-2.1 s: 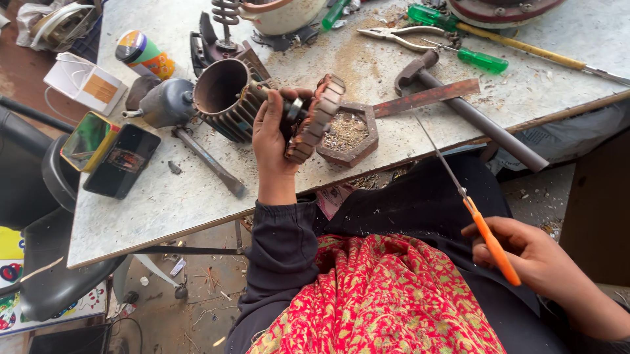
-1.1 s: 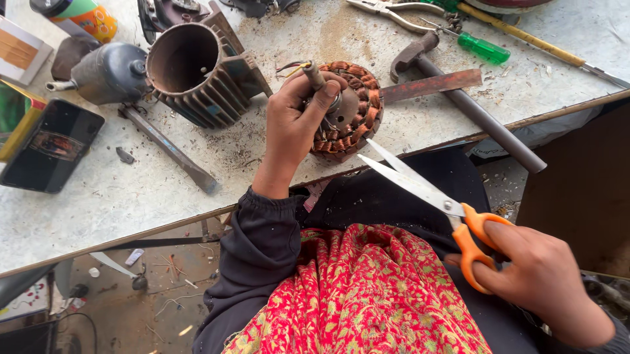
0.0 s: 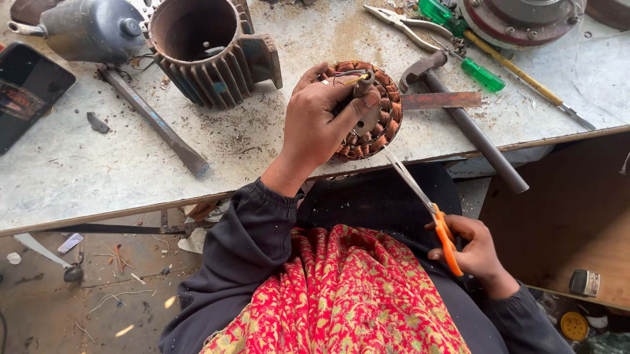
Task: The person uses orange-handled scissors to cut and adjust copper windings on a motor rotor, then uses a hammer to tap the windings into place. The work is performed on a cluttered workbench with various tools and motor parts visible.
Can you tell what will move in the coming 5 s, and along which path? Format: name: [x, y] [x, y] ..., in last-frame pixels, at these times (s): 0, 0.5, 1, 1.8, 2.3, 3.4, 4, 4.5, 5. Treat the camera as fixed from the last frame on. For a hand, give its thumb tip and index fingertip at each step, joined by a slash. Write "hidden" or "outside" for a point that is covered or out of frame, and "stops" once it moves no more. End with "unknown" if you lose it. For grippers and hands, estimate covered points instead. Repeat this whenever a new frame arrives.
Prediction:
orange-handled scissors: [432, 208] [451, 239] [449, 228] [459, 233] [488, 257] [473, 237] [462, 236] [459, 227] [461, 228]
left hand: [377, 97]/[374, 95] [372, 87]/[368, 82] [371, 89]/[368, 85] [372, 92]/[373, 88] [366, 94]/[364, 85] [367, 93]/[368, 89] [370, 98]/[366, 80] [373, 91]/[371, 80] [374, 92]/[370, 85]
right hand: [430, 257]/[431, 228] [465, 297]/[461, 269] [505, 265]/[460, 273] [528, 263]/[473, 285] [559, 289]/[499, 301] [549, 263]/[490, 289] [503, 276]/[478, 283] [472, 279]/[469, 267] [484, 269]/[478, 275]

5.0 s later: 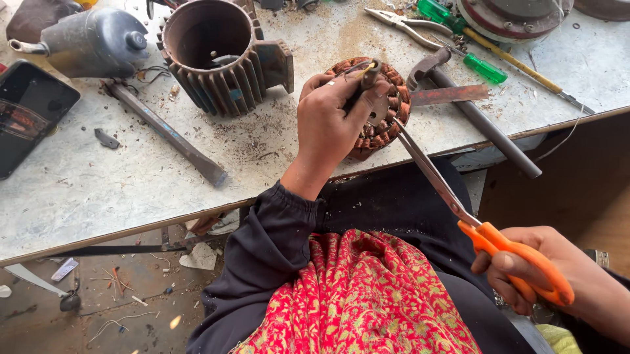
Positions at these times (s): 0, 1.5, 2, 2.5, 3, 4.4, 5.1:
orange-handled scissors: [469, 219] [465, 215] [414, 209] [451, 213] [460, 201] [458, 189] [499, 161]
left hand: [387, 88]/[381, 82] [386, 90]/[377, 86] [386, 91]/[381, 80] [400, 105]/[384, 59] [396, 84]/[366, 51] [392, 97]/[373, 53] [381, 81]/[379, 64]
right hand: [496, 257]/[488, 264] [486, 257]/[482, 252] [409, 240]/[412, 230] [482, 252]/[458, 256] [504, 235]/[473, 244] [487, 242]/[477, 223] [553, 208]/[545, 196]

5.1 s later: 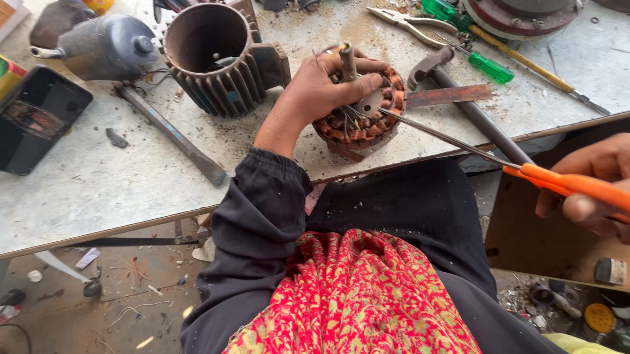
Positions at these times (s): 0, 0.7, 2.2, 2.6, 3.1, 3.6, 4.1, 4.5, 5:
orange-handled scissors: [507, 164] [476, 140] [496, 199] [483, 183] [488, 193] [457, 139] [453, 203] [452, 201] [480, 185]
copper-wound motor rotor: [360, 100] [372, 101] [356, 106] [356, 107] [356, 110] [375, 112] [369, 129] [372, 105] [365, 105]
left hand: [376, 84]/[377, 67] [387, 99]/[377, 76] [375, 92]/[369, 70] [380, 97]/[373, 73] [376, 99]/[366, 74] [397, 101]/[386, 79] [400, 112]/[388, 91] [399, 101]/[381, 71] [391, 94]/[374, 76]
right hand: [563, 213]/[559, 201] [531, 203]/[478, 214] [573, 223]/[521, 250] [570, 194]/[507, 229] [513, 239]/[502, 222] [472, 217]/[466, 201] [450, 246]/[446, 224] [450, 240]/[445, 226] [516, 226]/[503, 231]

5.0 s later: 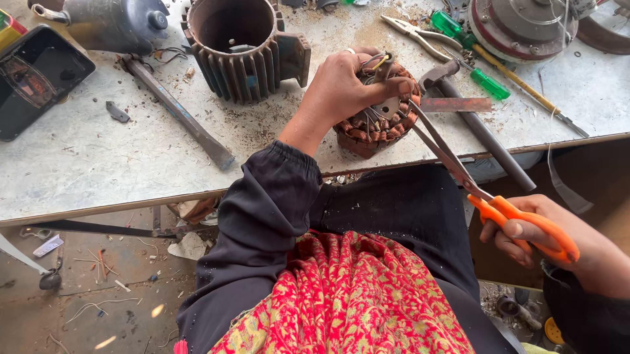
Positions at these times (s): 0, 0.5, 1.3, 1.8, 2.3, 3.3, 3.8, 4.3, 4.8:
orange-handled scissors: [474, 190] [449, 205] [358, 213] [330, 212] [334, 204] [315, 190] [303, 188] [307, 188] [309, 186]
copper-wound motor rotor: [379, 101] [383, 101] [386, 81] stops
claw hammer: [471, 120] [471, 120] [471, 120] [471, 120] [471, 120] [453, 136] [512, 148] [465, 138] [457, 138]
rusty flat metal file: [455, 104] [455, 104] [455, 104] [458, 106] [525, 88] [521, 99] stops
left hand: [408, 92]/[389, 75] [408, 84]/[404, 42] [396, 287]/[397, 265] [312, 259]/[307, 222] [317, 244]/[323, 215] [283, 254]/[290, 212] [267, 236]/[280, 204] [279, 237]/[285, 206] [275, 223]/[278, 216]
right hand: [507, 228]/[491, 235] [456, 246]/[457, 249] [363, 261]/[344, 251] [474, 129]/[486, 97] [531, 114]/[560, 91] [452, 175]/[456, 148] [471, 190]/[504, 147] [445, 179]/[458, 139] [452, 184]/[468, 144]

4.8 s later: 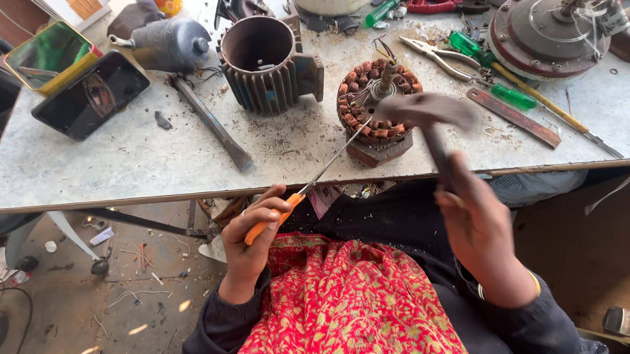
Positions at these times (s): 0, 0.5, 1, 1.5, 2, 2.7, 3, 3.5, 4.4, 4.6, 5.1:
claw hammer: [437, 148] [564, 125] [593, 158] [458, 142] [418, 154] [607, 142] [439, 144] [461, 132] [439, 142] [566, 159] [559, 143]
left hand: [276, 219]/[278, 212] [277, 220]/[278, 218] [278, 219]/[278, 216] [281, 220]/[282, 220] [284, 218]/[284, 220] [287, 221]/[288, 221] [287, 223]/[287, 223] [284, 224]/[284, 223] [287, 223]/[289, 222] [290, 222]/[292, 223] [294, 224]/[297, 225]
right hand: [443, 193]/[454, 154] [493, 199]/[554, 161] [464, 198]/[460, 192] [438, 188]/[423, 176] [420, 194]/[419, 174] [461, 194]/[457, 174] [443, 191]/[447, 154] [462, 189]/[473, 146] [448, 193]/[449, 148] [430, 184]/[440, 161] [431, 184]/[433, 172]

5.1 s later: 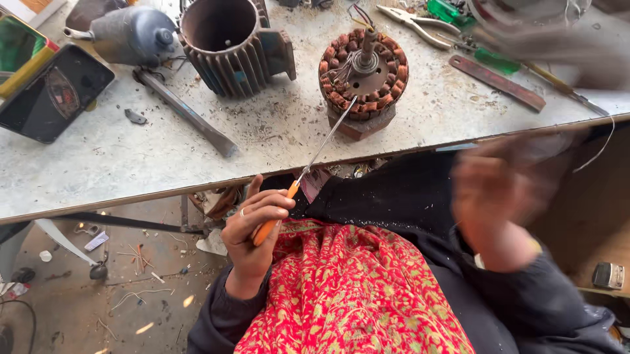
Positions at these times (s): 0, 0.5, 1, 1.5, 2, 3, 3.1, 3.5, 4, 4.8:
orange-handled scissors: [300, 177] [310, 176] [296, 175] [298, 178] [307, 174] [301, 173] [302, 175] [311, 183] [308, 178] [326, 184]
claw hammer: [551, 98] [445, 114] [452, 120] [432, 119] [400, 124] [404, 124] [404, 125] [404, 128] [405, 129] [471, 117]
left hand: [283, 211]/[285, 213] [308, 227]/[315, 228] [271, 213]/[269, 210] [285, 218]/[287, 219] [308, 235]/[318, 231] [261, 207]/[249, 193] [266, 214]/[261, 205] [322, 245]/[329, 239] [272, 220]/[271, 211] [302, 227]/[305, 206]
right hand: [420, 158]/[421, 145] [442, 154]/[456, 113] [459, 164]/[473, 123] [442, 162]/[454, 118] [410, 159]/[407, 119] [407, 158]/[413, 120] [407, 159]/[413, 121] [405, 162]/[413, 124] [405, 161]/[414, 123] [472, 145]/[484, 110]

